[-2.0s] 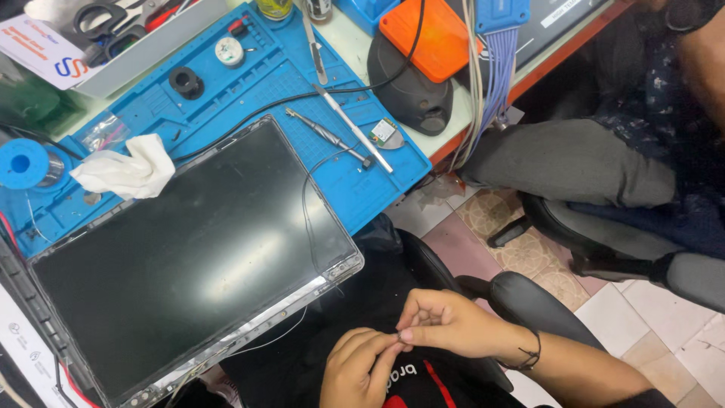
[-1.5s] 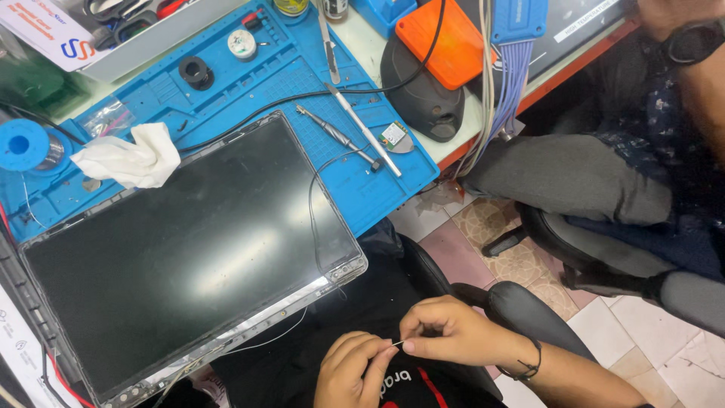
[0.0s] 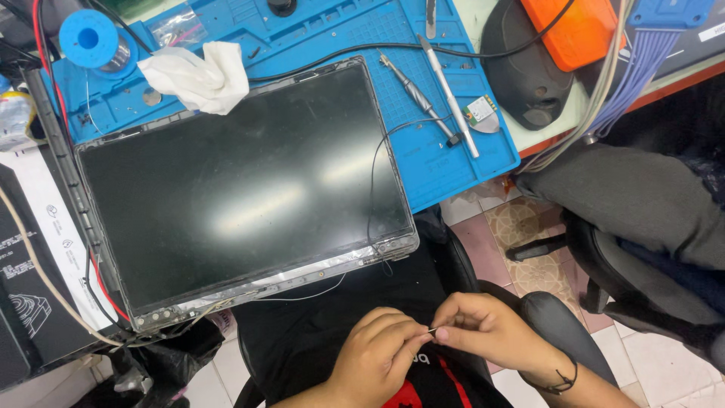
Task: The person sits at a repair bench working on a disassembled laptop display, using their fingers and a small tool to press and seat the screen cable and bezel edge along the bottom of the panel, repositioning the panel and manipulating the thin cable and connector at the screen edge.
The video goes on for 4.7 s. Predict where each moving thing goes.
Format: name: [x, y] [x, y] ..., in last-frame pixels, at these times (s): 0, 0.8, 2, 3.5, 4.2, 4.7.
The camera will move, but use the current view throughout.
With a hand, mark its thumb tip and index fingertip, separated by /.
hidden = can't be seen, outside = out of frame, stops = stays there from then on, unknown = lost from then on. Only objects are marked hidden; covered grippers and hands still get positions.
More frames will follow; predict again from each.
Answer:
small thin metal pin: [432, 331] [430, 331] [431, 302] [447, 277] [515, 228] [452, 261]
left hand: [426, 340]/[423, 331] [424, 340]/[420, 331] [366, 277]/[352, 269] [337, 196]/[286, 181] [406, 299]/[417, 279] [414, 299]/[434, 292]
right hand: [443, 331]/[440, 332] [441, 328]/[438, 333] [441, 307]/[438, 303] [455, 280]/[454, 275] [549, 246]/[542, 231] [492, 273]/[472, 255]

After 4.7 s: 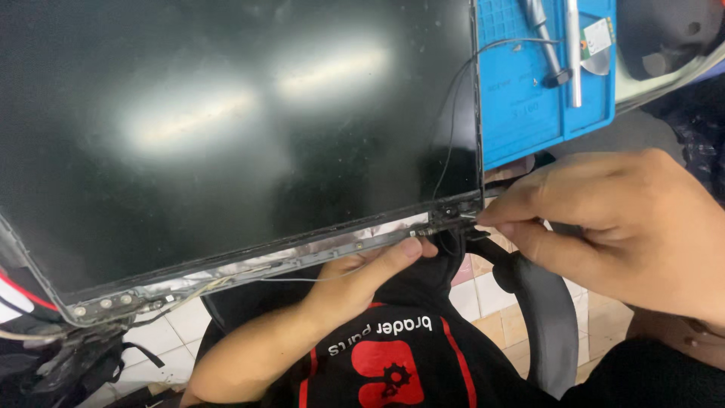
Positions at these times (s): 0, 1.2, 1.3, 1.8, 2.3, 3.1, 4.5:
small thin metal pin: [470, 218] [457, 238] hidden hidden hidden hidden [487, 239]
left hand: [409, 248]/[426, 240] [449, 273]/[453, 260] [455, 278]/[445, 273] [445, 259]/[456, 250] [450, 259]/[462, 244] [458, 259]/[468, 242] [477, 254]/[484, 224]
right hand: [516, 234]/[495, 213] [494, 253]/[478, 237] [494, 251]/[478, 236] [494, 247]/[483, 242] [491, 249]/[482, 242] [488, 265]/[494, 242] [503, 246]/[516, 237]

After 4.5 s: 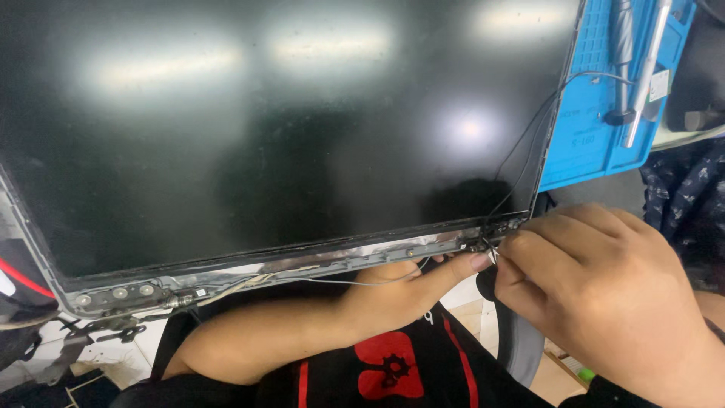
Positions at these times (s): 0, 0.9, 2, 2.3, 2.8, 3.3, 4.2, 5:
small thin metal pin: [493, 254] [510, 249] hidden hidden hidden [509, 267] [504, 253] hidden
left hand: [482, 267]/[491, 238] [496, 273]/[510, 245] [494, 267]/[502, 242] [496, 263]/[502, 241] [488, 275]/[497, 254] [491, 280]/[507, 272] [477, 265]/[468, 265] [477, 272]/[495, 244]
right hand: [506, 262]/[522, 256] [539, 251]/[556, 271] [521, 267]/[523, 245] [520, 273]/[518, 237] [528, 276]/[528, 254] [527, 266]/[531, 266] [519, 251]/[534, 256] [509, 261]/[518, 249]

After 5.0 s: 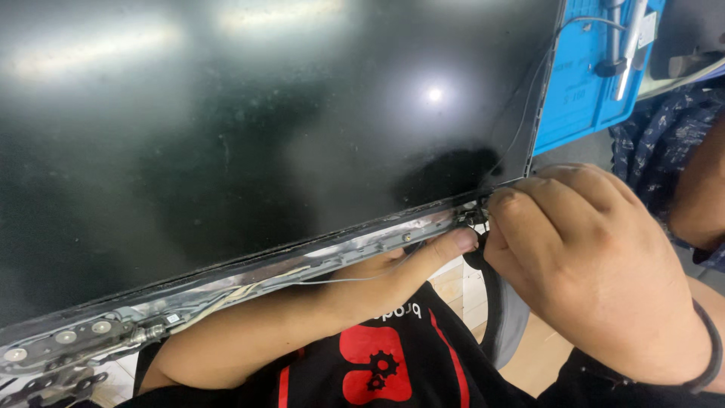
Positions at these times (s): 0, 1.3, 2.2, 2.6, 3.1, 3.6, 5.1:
small thin metal pin: hidden [500, 243] [483, 249] [472, 221] [462, 210] [483, 224] hidden
metal display hinge: hidden [494, 240] hidden hidden hidden hidden [463, 221]
left hand: [468, 242]/[481, 212] [459, 269]/[475, 262] [479, 332]/[467, 304] [447, 262]/[444, 231] [429, 246]/[442, 239] [449, 247]/[464, 250] [404, 217]/[410, 206]
right hand: [498, 228]/[507, 215] [510, 250]/[532, 240] [495, 255]/[510, 244] [489, 234]/[489, 210] [481, 217]/[483, 202] [495, 240]/[504, 221] [469, 233]/[476, 206]

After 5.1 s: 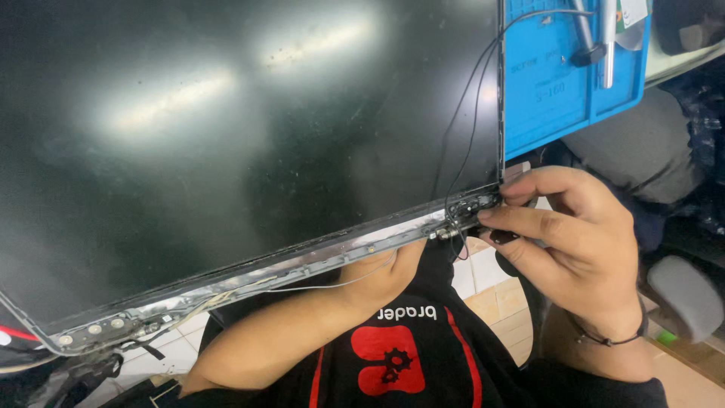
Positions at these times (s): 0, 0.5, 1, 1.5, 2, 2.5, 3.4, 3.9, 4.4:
thin black antenna cable: [472, 134] [472, 134] [450, 129] [454, 125] [444, 122] [403, 105] [381, 123] [369, 122] [381, 116]
metal display hinge: [481, 228] [476, 218] [466, 215] [466, 215] [457, 204] [452, 192] [444, 165] [440, 163] [445, 160]
left hand: [427, 226]/[433, 214] [432, 228]/[440, 211] [419, 224]/[426, 213] [416, 230]/[421, 216] [446, 283]/[421, 273] [412, 225]/[419, 205] [392, 207]/[387, 176] [382, 196]/[365, 156] [381, 182]/[385, 162]
right hand: [491, 240]/[493, 211] [489, 227]/[503, 200] [431, 244]/[452, 237] [431, 248]/[446, 236] [461, 207]/[491, 186] [449, 192]/[462, 178] [452, 168]/[462, 161] [447, 168]/[455, 156] [456, 165]/[464, 153]

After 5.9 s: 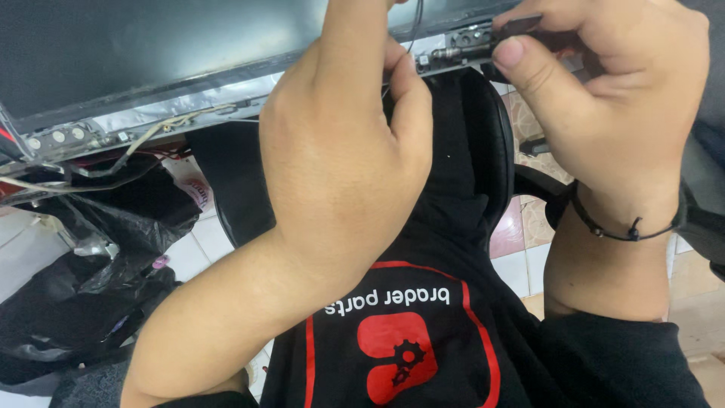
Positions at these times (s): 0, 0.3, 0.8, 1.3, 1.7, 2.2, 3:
thin black antenna cable: [416, 25] [416, 35] [431, 26] [440, 24] [447, 23] [447, 31] [447, 31]
metal display hinge: [493, 40] [493, 43] [490, 72] [498, 83] [503, 85] [504, 88] [511, 74]
left hand: [389, 80]/[386, 9] [384, 91]/[393, 10] [402, 92]/[404, 30] [422, 102]/[420, 45] [434, 113]/[435, 51] [444, 234]/[438, 191] [361, 130]/[360, 137]
right hand: [513, 73]/[522, 45] [516, 76]/[523, 45] [500, 79]/[513, 61] [511, 90]/[524, 82] [511, 89]/[523, 75] [524, 115]/[552, 65] [506, 54]/[489, 48]

